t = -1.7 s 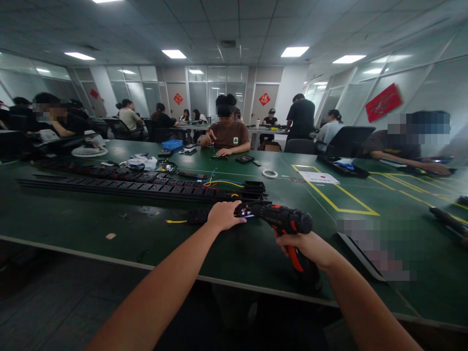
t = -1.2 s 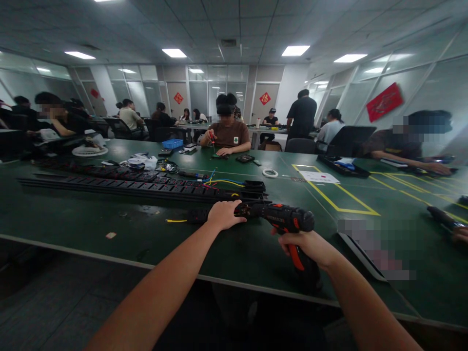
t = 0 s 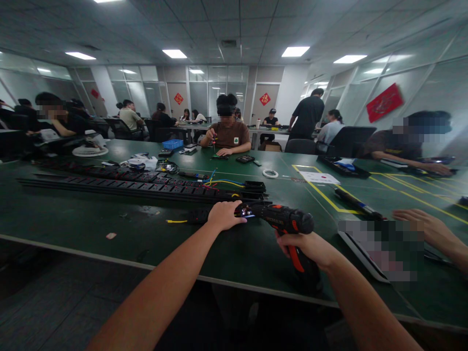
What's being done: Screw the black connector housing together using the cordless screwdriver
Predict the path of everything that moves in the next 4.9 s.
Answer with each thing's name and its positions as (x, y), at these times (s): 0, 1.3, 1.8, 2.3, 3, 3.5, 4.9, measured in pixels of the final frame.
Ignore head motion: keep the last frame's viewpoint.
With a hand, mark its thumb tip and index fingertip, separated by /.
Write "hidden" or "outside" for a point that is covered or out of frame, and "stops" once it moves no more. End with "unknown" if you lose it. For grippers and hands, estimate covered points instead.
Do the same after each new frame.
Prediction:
right hand: (278, 241)/(280, 243) (279, 242)/(279, 242) (280, 241)/(274, 235) (279, 242)/(277, 241) (280, 242)/(277, 241) (281, 241)/(272, 233) (277, 241)/(276, 239)

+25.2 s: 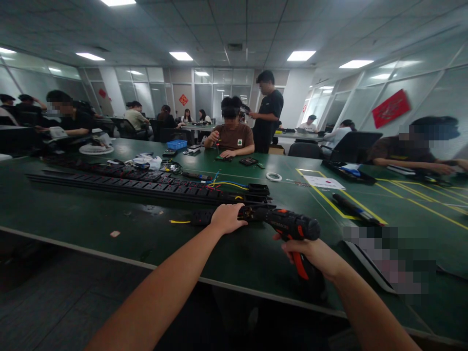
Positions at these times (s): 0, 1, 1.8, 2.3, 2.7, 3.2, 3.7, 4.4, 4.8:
right hand: (283, 246)/(276, 240) (282, 247)/(281, 246) (283, 247)/(278, 243) (283, 248)/(281, 246) (282, 248)/(282, 247) (282, 248)/(280, 245) (283, 247)/(279, 244) (283, 247)/(282, 247) (284, 247)/(280, 244)

